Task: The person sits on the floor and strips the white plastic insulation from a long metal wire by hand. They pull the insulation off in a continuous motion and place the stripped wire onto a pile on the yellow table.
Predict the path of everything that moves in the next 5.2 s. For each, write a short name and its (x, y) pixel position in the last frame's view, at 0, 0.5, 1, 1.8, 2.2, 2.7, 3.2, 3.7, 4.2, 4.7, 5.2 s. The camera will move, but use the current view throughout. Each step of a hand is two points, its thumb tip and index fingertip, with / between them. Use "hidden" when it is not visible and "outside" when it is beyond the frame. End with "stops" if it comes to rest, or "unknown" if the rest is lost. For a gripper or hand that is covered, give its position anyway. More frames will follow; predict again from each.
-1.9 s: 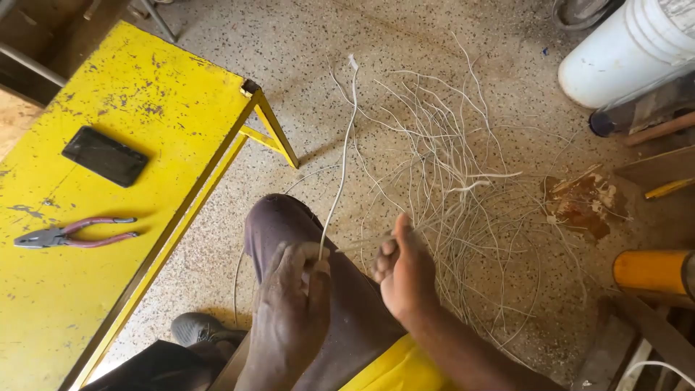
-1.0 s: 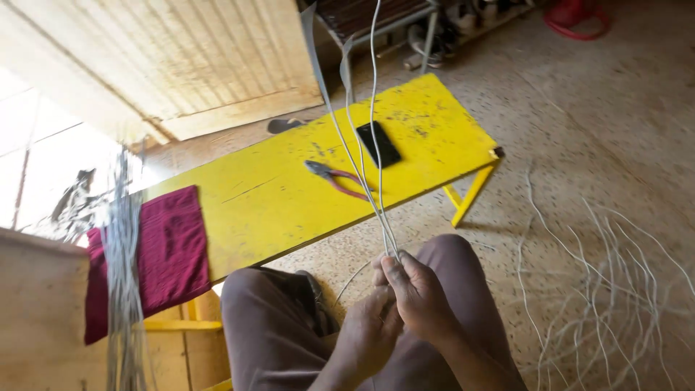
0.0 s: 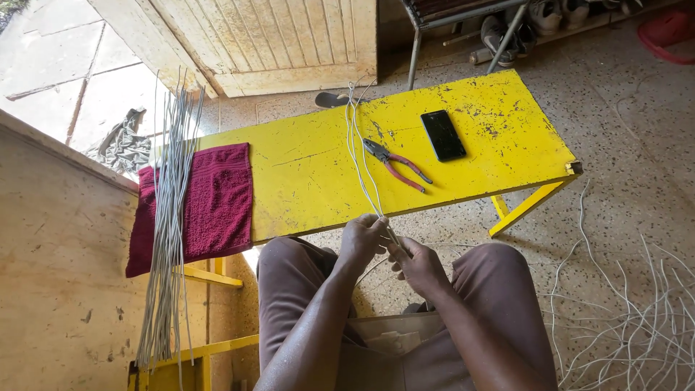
long gray wire: (377, 213) (375, 211) (374, 210) (387, 214) (318, 198) (337, 213) (334, 221) (330, 216) (323, 214) (326, 219) (331, 229)
pair of crooked white wires: (378, 202) (383, 202) (407, 202) (398, 196) (396, 203) stops
left hand: (384, 219)/(387, 223) (380, 214)/(384, 218) (383, 217)/(388, 222) (400, 218)/(411, 224) (306, 174)/(320, 187) (317, 174)/(333, 196) (315, 185)/(327, 208) (313, 185)/(323, 209) (306, 179)/(315, 202) (310, 185)/(323, 200) (290, 182)/(305, 199)
right hand: (385, 244)/(387, 244) (401, 234)/(402, 240) (421, 225)/(419, 229) (422, 264)/(414, 251) (423, 323)/(411, 293) (397, 290)/(379, 297) (397, 286)/(399, 321) (392, 286)/(404, 322) (387, 298)/(406, 333) (385, 295)/(376, 316) (386, 301)/(396, 335)

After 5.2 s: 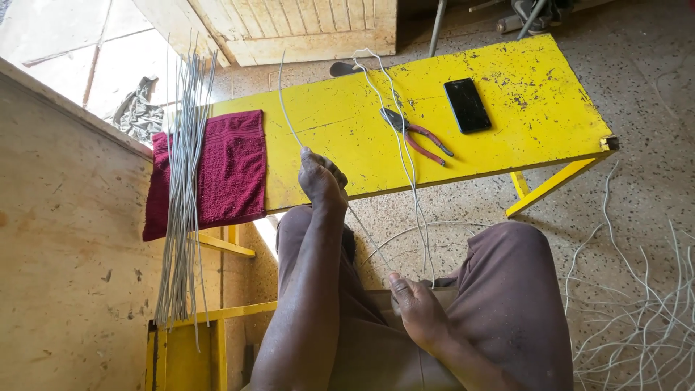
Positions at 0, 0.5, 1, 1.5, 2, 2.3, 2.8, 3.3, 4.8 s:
long gray wire: (342, 200) (331, 201) (334, 202) (360, 216) (335, 214) (342, 210) (363, 214) (366, 228) (353, 221)
left hand: (303, 150)/(317, 168) (313, 133)/(315, 155) (290, 146)/(302, 157) (321, 155)/(333, 176) (292, 131)/(307, 146) (280, 131)/(297, 144) (314, 133)/(325, 147) (293, 129)/(304, 142) (298, 113)/(307, 134)
right hand: (394, 275)/(402, 309) (395, 315)/(374, 326) (390, 303)/(380, 278) (390, 285)/(382, 256) (412, 325)/(395, 303) (415, 323)/(402, 300) (376, 234)/(368, 216) (354, 212)/(339, 195) (366, 246)/(347, 208)

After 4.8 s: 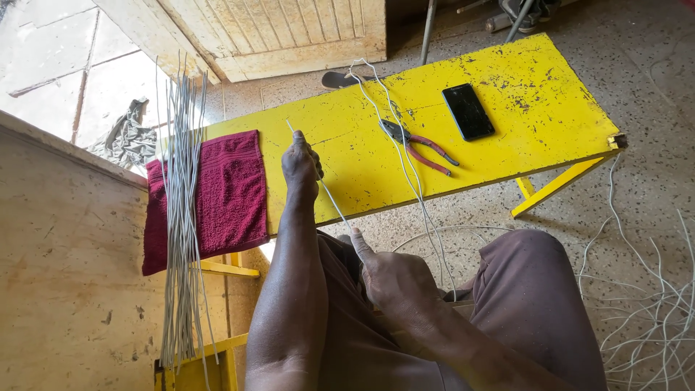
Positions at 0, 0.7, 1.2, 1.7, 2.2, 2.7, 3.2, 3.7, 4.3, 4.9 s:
long gray wire: (361, 241) (358, 258) (368, 262) (371, 259) (365, 262) (384, 251) (391, 252) (383, 246) (372, 249) (378, 247)
left hand: (295, 132)/(307, 154) (283, 131)/(305, 147) (298, 125)/(309, 154) (291, 124)/(302, 152) (273, 130)/(289, 156) (330, 154)/(353, 172) (329, 158)/(344, 180) (329, 160)/(352, 182) (304, 165)/(321, 183) (325, 159)/(333, 186)
right hand: (377, 268)/(354, 229) (383, 306)/(368, 267) (399, 315)/(376, 272) (398, 311)/(381, 268) (390, 312)/(376, 272) (399, 288)/(392, 252) (405, 274)/(390, 250) (398, 267)/(385, 247) (387, 285)/(373, 251) (405, 291)/(390, 259)

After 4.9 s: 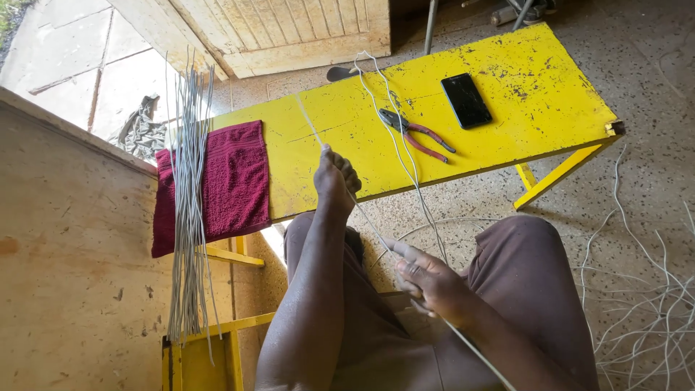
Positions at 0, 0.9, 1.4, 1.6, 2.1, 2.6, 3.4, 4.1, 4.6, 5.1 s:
long gray wire: (375, 228) (365, 216) (352, 198) (350, 190) (337, 192) (331, 189) (320, 174) (321, 172) (322, 176) (343, 162)
left hand: (324, 145)/(331, 170) (316, 150)/(337, 174) (316, 157)/(337, 170) (319, 155)/(343, 168) (299, 153)/(321, 172) (305, 148)/(321, 173) (298, 136)/(314, 164) (304, 144)/(319, 167) (301, 152)/(315, 167) (338, 150)/(350, 178)
right hand: (399, 268)/(386, 240) (397, 264)/(383, 251) (404, 260)/(391, 246) (407, 256)/(397, 237) (402, 267)/(390, 248) (403, 271)/(388, 251) (394, 269)/(404, 313) (396, 263)/(401, 290) (392, 266)/(378, 271) (400, 242)/(385, 245)

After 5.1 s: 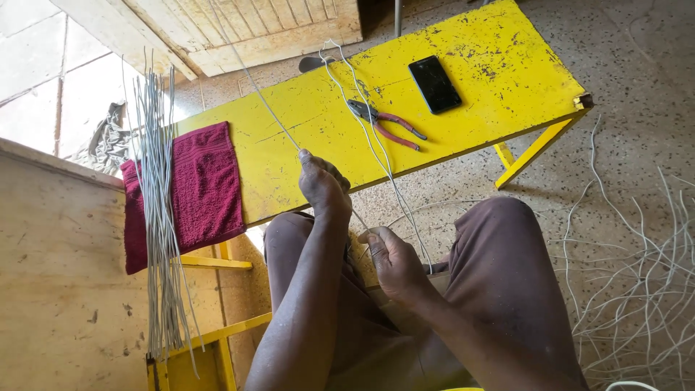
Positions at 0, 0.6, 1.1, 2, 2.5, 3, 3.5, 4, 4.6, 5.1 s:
long gray wire: (309, 160) (331, 198) (315, 204) (330, 207) (338, 224) (347, 217) (354, 217) (347, 220) (346, 227) (342, 229)
left hand: (304, 148)/(318, 176) (285, 141)/(303, 167) (266, 143)/(283, 160) (272, 151)/(294, 165) (254, 136)/(273, 156) (286, 138)/(304, 163) (283, 135)/(306, 142) (283, 137)/(304, 154) (272, 122)/(289, 139) (246, 114)/(265, 128)
right hand: (375, 236)/(361, 240) (369, 252)/(357, 256) (373, 274)/(362, 286) (362, 255)/(348, 230) (384, 273)/(365, 249) (361, 245)/(347, 221) (377, 248)/(357, 223) (376, 263)/(358, 230) (357, 239)/(355, 209) (334, 223)/(320, 205)

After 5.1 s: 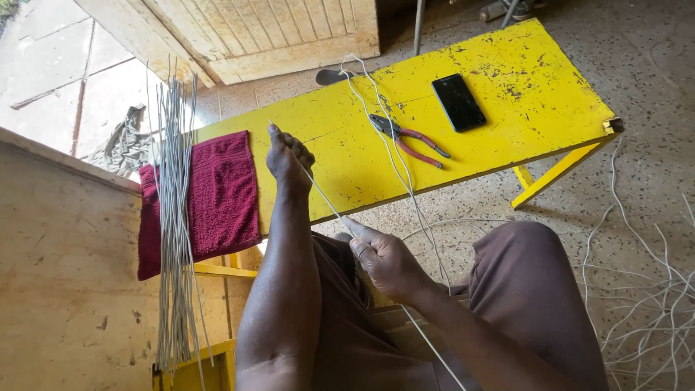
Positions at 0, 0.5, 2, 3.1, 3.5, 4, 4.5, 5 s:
long gray wire: (361, 245) (363, 245) (357, 207) (332, 191) (325, 189) (329, 181) (268, 184) (169, 215)
left hand: (270, 126)/(288, 140) (273, 125)/(291, 144) (318, 157)/(334, 176) (311, 151)/(325, 174) (302, 157)/(316, 177) (316, 160)/(329, 165) (265, 153)/(277, 145) (168, 203)/(171, 198)
right hand: (355, 240)/(341, 221) (355, 245)/(340, 221) (409, 271)/(395, 254) (399, 268)/(410, 313) (395, 277)/(410, 314) (399, 282)/(386, 300) (416, 262)/(390, 264) (404, 258)/(389, 268)

